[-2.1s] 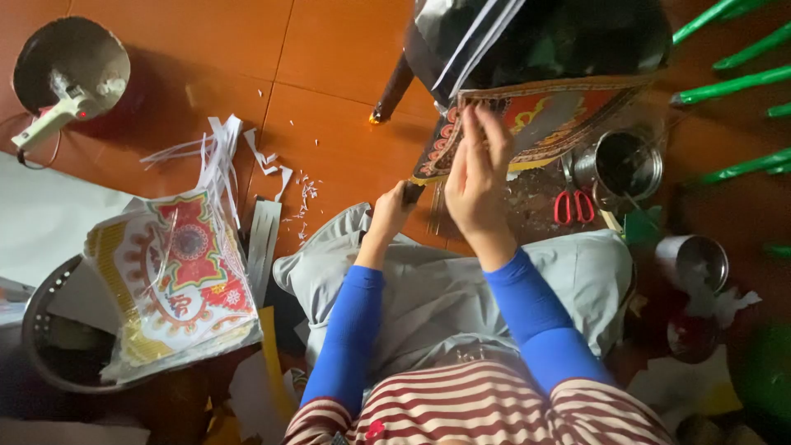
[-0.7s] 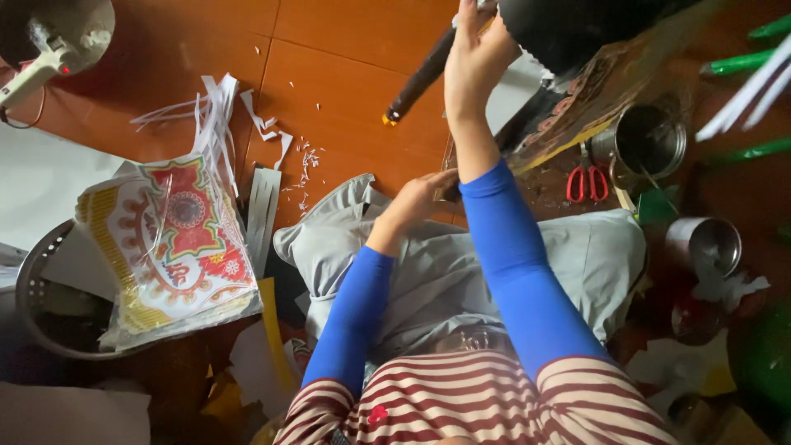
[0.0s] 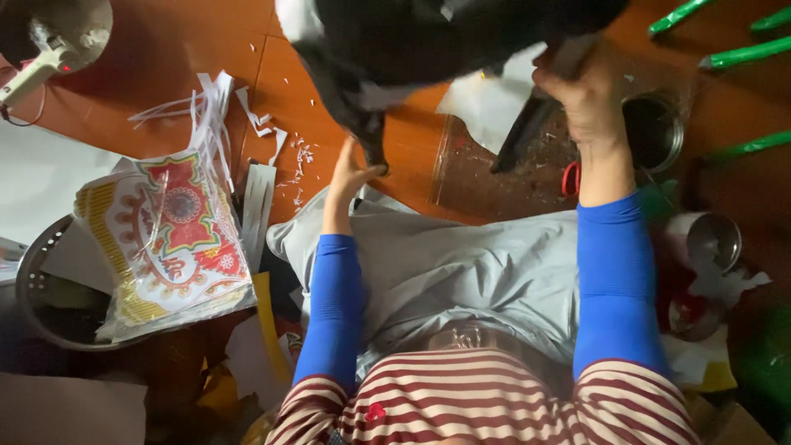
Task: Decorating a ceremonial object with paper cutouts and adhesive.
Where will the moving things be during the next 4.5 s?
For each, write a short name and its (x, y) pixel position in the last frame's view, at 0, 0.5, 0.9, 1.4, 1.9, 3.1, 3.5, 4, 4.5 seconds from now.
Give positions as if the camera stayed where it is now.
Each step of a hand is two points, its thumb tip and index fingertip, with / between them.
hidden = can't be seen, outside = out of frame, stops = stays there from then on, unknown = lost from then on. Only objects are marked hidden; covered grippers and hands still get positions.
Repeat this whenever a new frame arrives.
black paper horse: (439, 37) (463, 42) (437, 20) (431, 71) stops
ornate paper saddle panel with yellow fringe: hidden hidden hidden hidden hidden (504, 182) (476, 212) (461, 201) (462, 193)
wooden glue stick: (658, 189) (658, 189) (658, 189) (658, 189) (658, 189) (658, 189) (658, 189) (650, 179) (630, 161)
left hand: (382, 165)/(353, 125) (404, 143)/(397, 131) (398, 126)/(392, 118) (380, 150)/(367, 123) (384, 159)/(383, 139) (466, 259)/(467, 223) (408, 206)/(418, 203) (413, 196)/(418, 194) (415, 194)/(410, 180)
right hand: (535, 76)/(546, 67) (585, 47)/(587, 53) (582, 13)/(600, 12) (534, 117)/(543, 105) (406, 66)/(415, 36) (472, 254)/(466, 220) (502, 239)/(503, 216) (652, 195)/(661, 179) (630, 209)/(625, 197)

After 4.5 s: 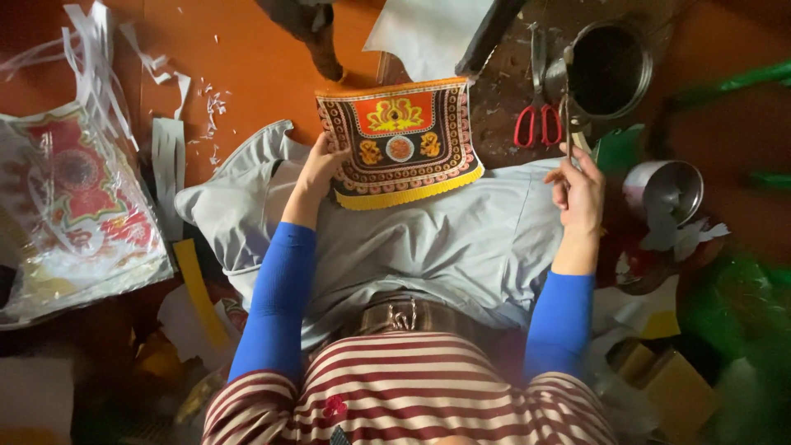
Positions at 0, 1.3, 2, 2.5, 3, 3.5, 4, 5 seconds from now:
ornate paper saddle panel with yellow fringe: (399, 143) (389, 139) (407, 127) (438, 131) (433, 132) (417, 130) stops
wooden glue stick: (569, 109) (408, 106) (589, 103) (595, 121) stops
gray leaf-shaped paper cutout: hidden hidden hidden hidden (661, 215) (660, 214) (634, 195) (438, 239)
bunch of pale paper cutouts: (680, 234) (680, 234) (680, 234) (680, 234) (682, 207) (685, 217) (674, 217) (724, 254)
left hand: (348, 146)/(343, 129) (346, 155)/(345, 137) (326, 135)/(332, 139) (342, 127)/(359, 130) (339, 132)/(353, 131) (329, 130)/(336, 130) (321, 134)/(315, 121) (464, 226)/(481, 212)
right hand: (565, 161)/(562, 148) (435, 142)/(433, 126) (580, 129)/(583, 123) (653, 200)/(650, 203) (656, 214)/(661, 209) (678, 217)/(686, 211) (659, 211)/(681, 195) (484, 216)/(507, 180)

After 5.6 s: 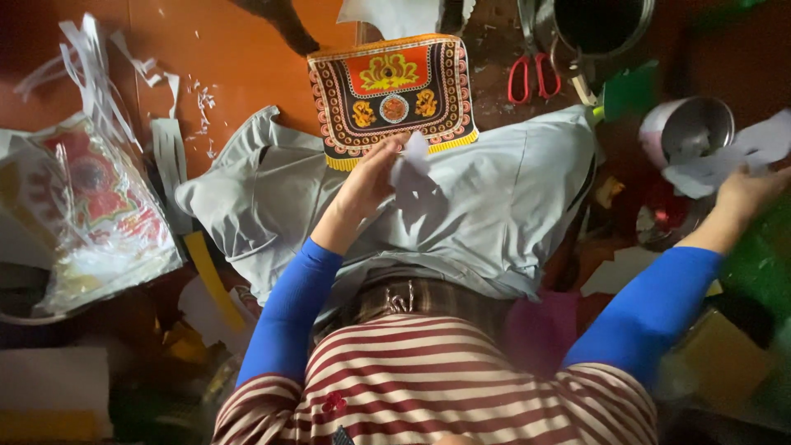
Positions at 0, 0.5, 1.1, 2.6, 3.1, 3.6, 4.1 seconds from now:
black paper horse: (282, 15) (282, 15) (282, 15) (282, 15) (282, 15) (282, 15) outside
ornate paper saddle panel with yellow fringe: (392, 103) (392, 103) (392, 103) (392, 103) (418, 112) (414, 112) (379, 132)
wooden glue stick: (583, 67) (583, 67) (583, 67) (583, 67) (607, 44) (582, 43) (457, 13)
gray leaf-shaped paper cutout: (418, 192) (401, 128) (398, 91) (402, 114) (395, 133) stops
bunch of pale paper cutouts: (729, 158) (692, 177) stops
left hand: (393, 145)/(408, 135) (376, 118)/(378, 98) (386, 68)/(379, 46) (347, 112)/(315, 92) (345, 105)/(335, 91) (333, 105)/(327, 98) (310, 74)/(264, 43)
right hand: (747, 163)/outside (417, 139)/(402, 113) (405, 122)/(404, 119) (401, 164)/(402, 160) (614, 59)/(620, 54) (578, 91)/(570, 80) (462, 98)/(455, 96)

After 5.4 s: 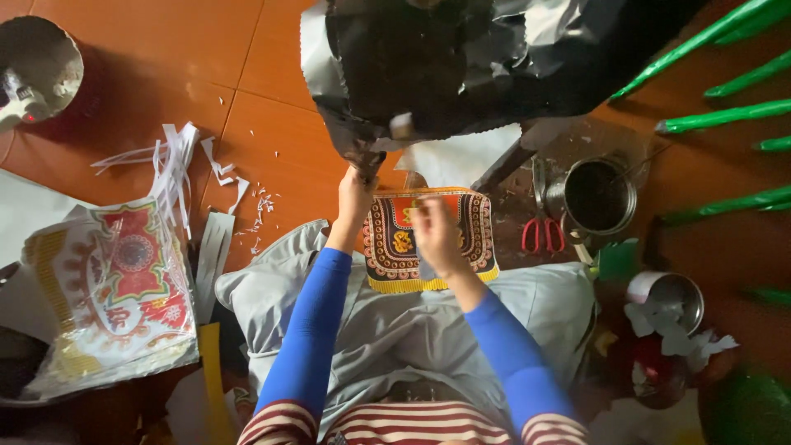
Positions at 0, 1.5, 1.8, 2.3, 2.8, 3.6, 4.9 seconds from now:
black paper horse: (482, 64) (434, 78) (434, 81) (434, 92) (443, 81) stops
wooden glue stick: (409, 167) (767, 141) (766, 149) (650, 187) (601, 207) (609, 198) (590, 187)
gray slotted paper cutout strip: (215, 253) (215, 253) (215, 253) (215, 253) (215, 253) (202, 227) (119, 285)
left hand: (374, 177)/(370, 158) (372, 178)/(364, 168) (371, 175)/(367, 164) (371, 184)/(360, 158) (339, 199)/(338, 199) (218, 203)/(216, 203) (199, 209)/(186, 198)
right hand: (411, 206)/(414, 205) (746, 164)/(758, 137) (743, 159)/(766, 149) (649, 227)/(652, 215) (620, 239)/(617, 230) (610, 239)/(607, 227) (568, 238)/(570, 230)

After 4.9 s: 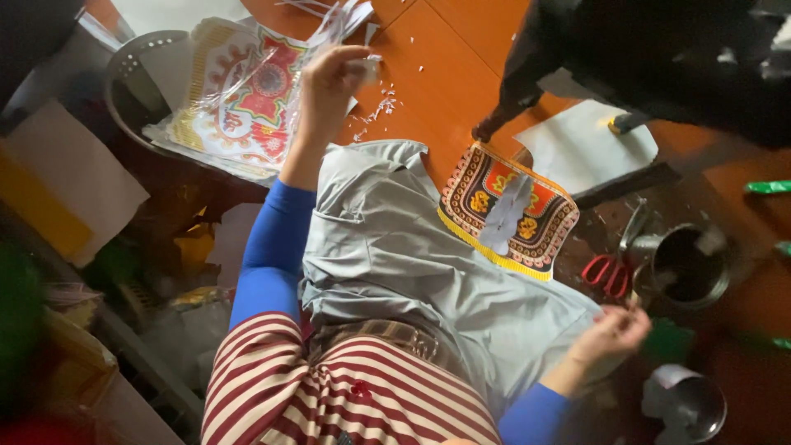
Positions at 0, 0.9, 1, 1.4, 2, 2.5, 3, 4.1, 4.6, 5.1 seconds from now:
black paper horse: (661, 62) (661, 62) (661, 62) (661, 62) (661, 62) (661, 62) (720, 142) (678, 208) (671, 197) (678, 195)
wooden glue stick: (674, 278) (524, 249) (526, 253) (532, 255) (600, 283) (679, 291) (764, 299) stops
gray slotted paper cutout strip: (362, 69) (538, 244) (543, 244) (548, 245) (548, 231) (496, 195) (456, 164) outside outside hidden
left hand: (359, 69)/(359, 51) (482, 200)/(492, 184) (483, 201)/(494, 184) (488, 202)/(500, 186) (486, 201)/(497, 185) (449, 172)/(454, 154) (416, 167)/(417, 147) (649, 211)/(670, 199) (657, 220)/(676, 210) (655, 240)/(682, 217)
right hand: (620, 307)/(626, 302) (520, 292)/(528, 277) (521, 293)/(528, 280) (525, 294)/(530, 281) (569, 314)/(581, 297) (604, 262)/(612, 250) (508, 140)/(522, 139) (517, 275)/(519, 260) (519, 273)/(532, 248) (532, 276)/(559, 245)

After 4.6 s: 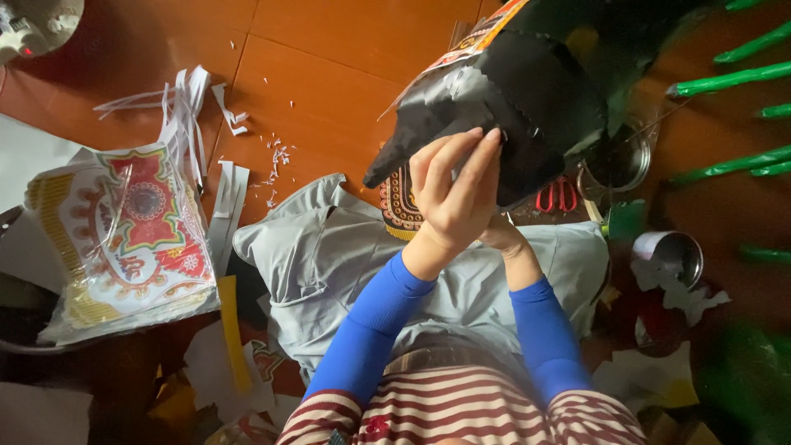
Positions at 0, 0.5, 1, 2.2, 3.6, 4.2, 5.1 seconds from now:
black paper horse: (525, 93) (506, 98) (655, 121) (628, 126) (651, 6) outside (654, 40)
left hand: (494, 146)/(493, 135) (507, 161)/(507, 133) (483, 170)/(504, 144) (405, 207)/(417, 194) (399, 138)/(395, 123) (391, 78)/(396, 63) (395, 121)/(387, 99)
right hand: (459, 228)/(457, 199) (468, 226)/(473, 185) (486, 237)/(475, 211) (464, 233)/(455, 211) (541, 117)/(556, 116) (549, 143)/(558, 142) (555, 145)/(575, 144)

